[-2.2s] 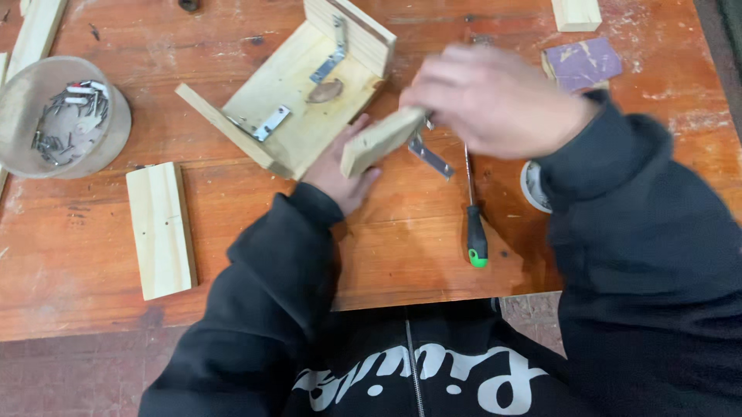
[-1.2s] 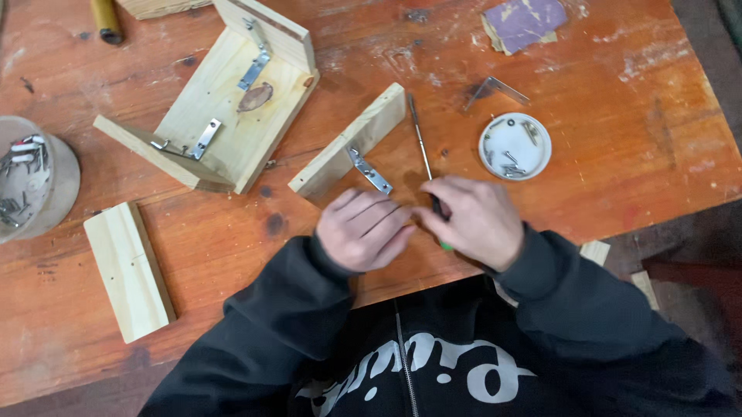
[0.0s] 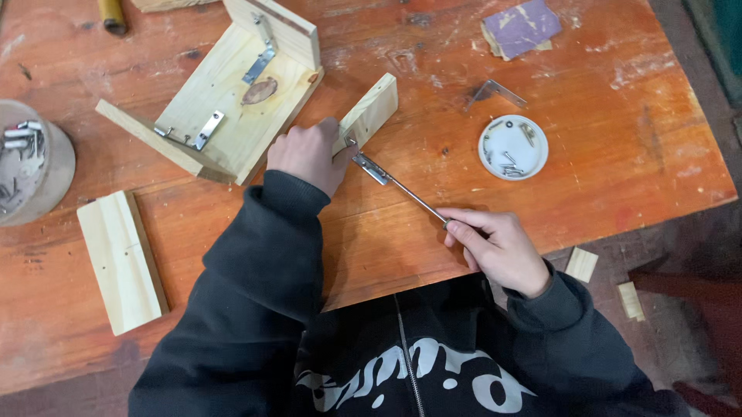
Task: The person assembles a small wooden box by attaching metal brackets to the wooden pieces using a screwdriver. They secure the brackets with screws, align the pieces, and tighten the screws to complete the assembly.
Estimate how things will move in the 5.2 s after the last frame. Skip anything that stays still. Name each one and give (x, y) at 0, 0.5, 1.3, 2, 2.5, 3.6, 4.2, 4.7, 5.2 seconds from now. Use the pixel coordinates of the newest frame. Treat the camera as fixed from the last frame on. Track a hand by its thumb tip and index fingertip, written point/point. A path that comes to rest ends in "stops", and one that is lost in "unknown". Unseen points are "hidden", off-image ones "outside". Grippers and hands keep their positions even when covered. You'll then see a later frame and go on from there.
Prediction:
small wooden board with screw holes: (354, 127) (322, 113) (323, 120) (324, 120) (327, 120) (323, 121) (320, 122) (332, 140) (332, 140)
black and green screwdriver: (438, 215) (427, 180) (417, 201) (414, 202) (421, 205) (416, 201) (428, 189) (404, 118) (402, 143)
metal L-shaped bracket: (368, 166) (342, 151) (339, 159) (339, 160) (340, 162) (338, 161) (335, 161) (343, 181) (332, 163)
small metal screw: (350, 142) (319, 131) (322, 140) (321, 141) (324, 142) (318, 140) (318, 143) (327, 156) (328, 158)
left hand: (350, 154)/(335, 141) (323, 139)/(304, 139) (319, 148)/(301, 148) (319, 149)/(302, 149) (319, 150)/(303, 150) (318, 151)/(301, 150) (314, 153)/(299, 152) (322, 168)/(308, 159) (319, 168)/(310, 161)
right hand: (456, 225)/(439, 212) (440, 179)/(424, 175) (431, 203)/(416, 205) (426, 205)/(417, 198) (439, 208)/(419, 200) (428, 206)/(415, 195) (436, 203)/(433, 189) (379, 159)/(388, 147) (338, 171)/(344, 172)

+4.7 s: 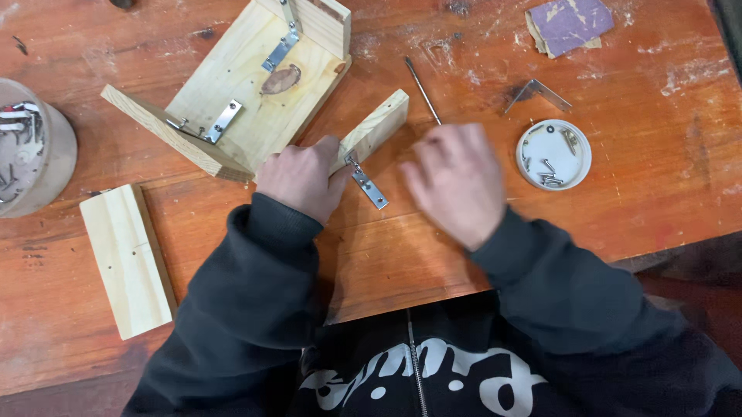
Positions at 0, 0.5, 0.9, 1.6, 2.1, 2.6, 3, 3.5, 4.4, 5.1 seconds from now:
small wooden board with screw holes: (357, 141) (357, 141) (353, 134) (343, 152) (343, 152) (343, 152) (343, 152) (343, 152) (353, 131) (353, 130)
black and green screwdriver: (437, 120) (433, 147) (433, 147) (433, 147) (433, 147) (433, 147) (433, 147) (473, 156) (445, 229) (450, 225)
metal L-shaped bracket: (366, 185) (357, 167) (360, 172) (366, 171) (366, 171) (366, 171) (366, 171) (366, 171) (366, 178) (370, 176)
small metal screw: (351, 159) (354, 162) (414, 164) (538, 166) (573, 164) hidden hidden hidden hidden hidden
left hand: (345, 171)/(330, 161) (342, 172)/(332, 164) (340, 170)/(326, 159) (526, 236)/(503, 180) (576, 239)/(552, 170) (517, 212)/(487, 131) (466, 219)/(448, 148) (489, 237)/(489, 167) (343, 171)/(330, 140) (344, 167)/(328, 154)
right hand: (409, 166)/(419, 153) (363, 176)/(370, 178) (375, 180)/(378, 181) (546, 169)/(549, 167) (588, 166)/(589, 164) (543, 171)/(546, 155) (458, 183)/(467, 144) (466, 202)/(457, 171) (465, 245)/(442, 230) (465, 244)/(446, 221)

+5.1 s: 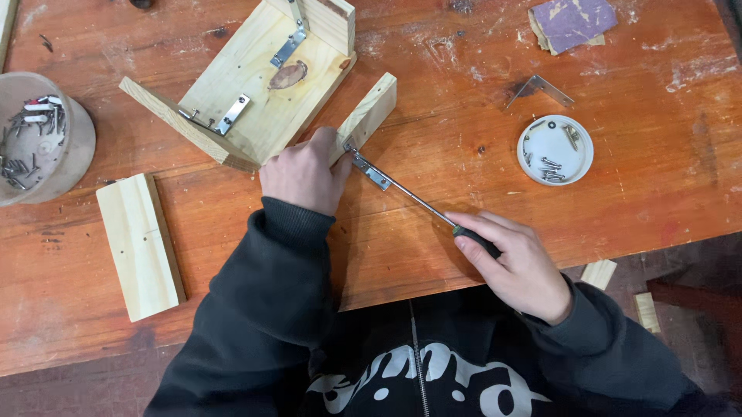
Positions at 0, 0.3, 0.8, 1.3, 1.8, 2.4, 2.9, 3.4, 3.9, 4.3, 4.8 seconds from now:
right hand: (461, 238)/(443, 216) (460, 237)/(443, 212) (462, 239)/(445, 216) (470, 224)/(449, 217) (453, 234)/(447, 224) (458, 232)/(447, 215) (464, 220)/(453, 222) (463, 226)/(461, 200) (459, 233)/(464, 207) stops

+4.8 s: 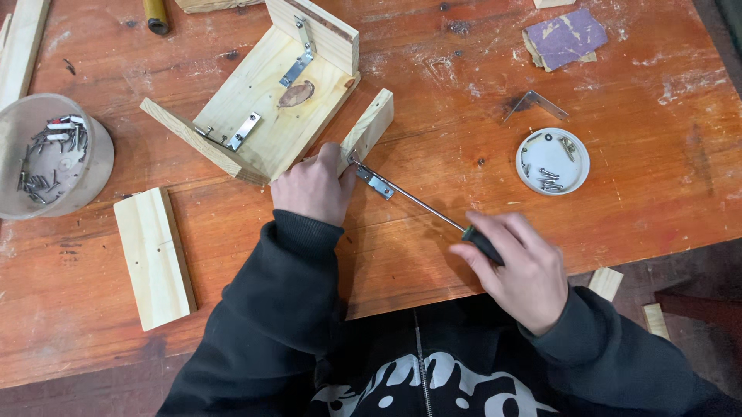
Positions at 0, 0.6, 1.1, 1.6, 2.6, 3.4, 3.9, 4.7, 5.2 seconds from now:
small wooden board with screw holes: (358, 138) (358, 137) (357, 140) (357, 141) (355, 144) (350, 153) stops
black and green screwdriver: (458, 227) (458, 226) (460, 225) (461, 218) (461, 160) stops
metal L-shaped bracket: (372, 180) (372, 178) (373, 179) (371, 179) (361, 169) (370, 174) stops
small metal screw: (352, 160) (352, 160) (352, 162) (351, 162) hidden (499, 208) (572, 160) hidden hidden
left hand: (351, 172)/(334, 166) (352, 173)/(334, 165) (351, 174)/(333, 167) (347, 176)/(331, 168) (349, 172)/(331, 152) (493, 214)/(499, 206) (565, 204)/(542, 167) (547, 190)/(527, 153) (318, 197)/(303, 179)
right hand: (461, 241)/(467, 218) (464, 236)/(467, 219) (471, 230)/(465, 222) (473, 227)/(465, 216) (373, 209)/(371, 206) (505, 206)/(504, 210) (580, 160)/(581, 161) (531, 173)/(535, 170) (391, 205)/(406, 191)

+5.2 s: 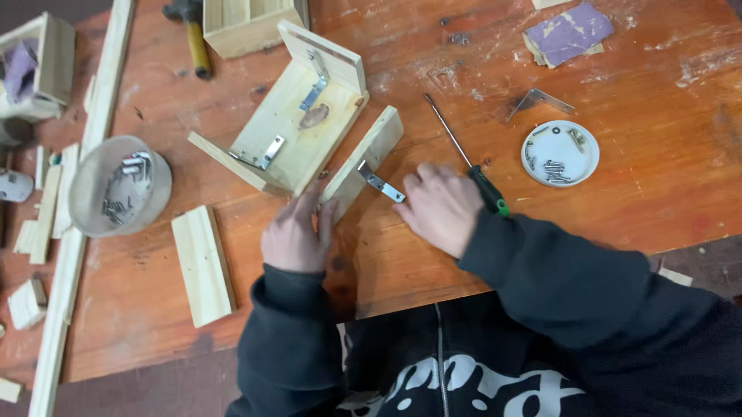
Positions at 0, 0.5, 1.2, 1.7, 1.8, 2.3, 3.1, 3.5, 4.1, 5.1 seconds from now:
small wooden board with screw holes: (359, 166) (357, 181) (348, 186) (348, 186) (348, 186) (348, 186) (348, 186) (348, 186) (359, 182) (355, 250)
metal L-shaped bracket: (379, 183) (408, 199) (463, 187) (549, 94) (544, 89) (531, 93) (534, 94) stops
left hand: (333, 203)/(320, 187) (318, 212)/(313, 198) (440, 216)/(440, 201) (517, 120)/(515, 119) (513, 120)/(510, 119) (504, 124)/(503, 118) (506, 124)/(504, 122) (481, 141)/(484, 115) (379, 211)/(352, 189) (326, 332)/(284, 304)
right hand: (403, 207)/(417, 194) (421, 214)/(439, 208) (483, 203)/(491, 201) (576, 116)/(571, 108) (566, 111)/(564, 102) (555, 111)/(551, 105) (565, 107)/(564, 113) (580, 101)/(576, 94) (454, 175)/(446, 170) (381, 226)/(359, 192)

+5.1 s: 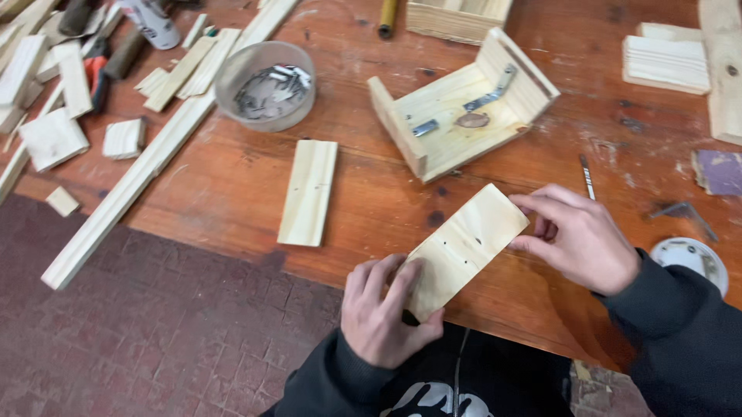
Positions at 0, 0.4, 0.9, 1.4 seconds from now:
small wooden board with screw holes: (461, 249) (343, 215) (312, 192) (316, 195)
left hand: (439, 305)/(419, 261) (330, 266)/(293, 241) (311, 238)/(264, 211) (308, 249)/(272, 209)
right hand: (511, 241)/(508, 202) (372, 209)/(362, 151) (331, 182)/(321, 157) (329, 191)/(318, 159)

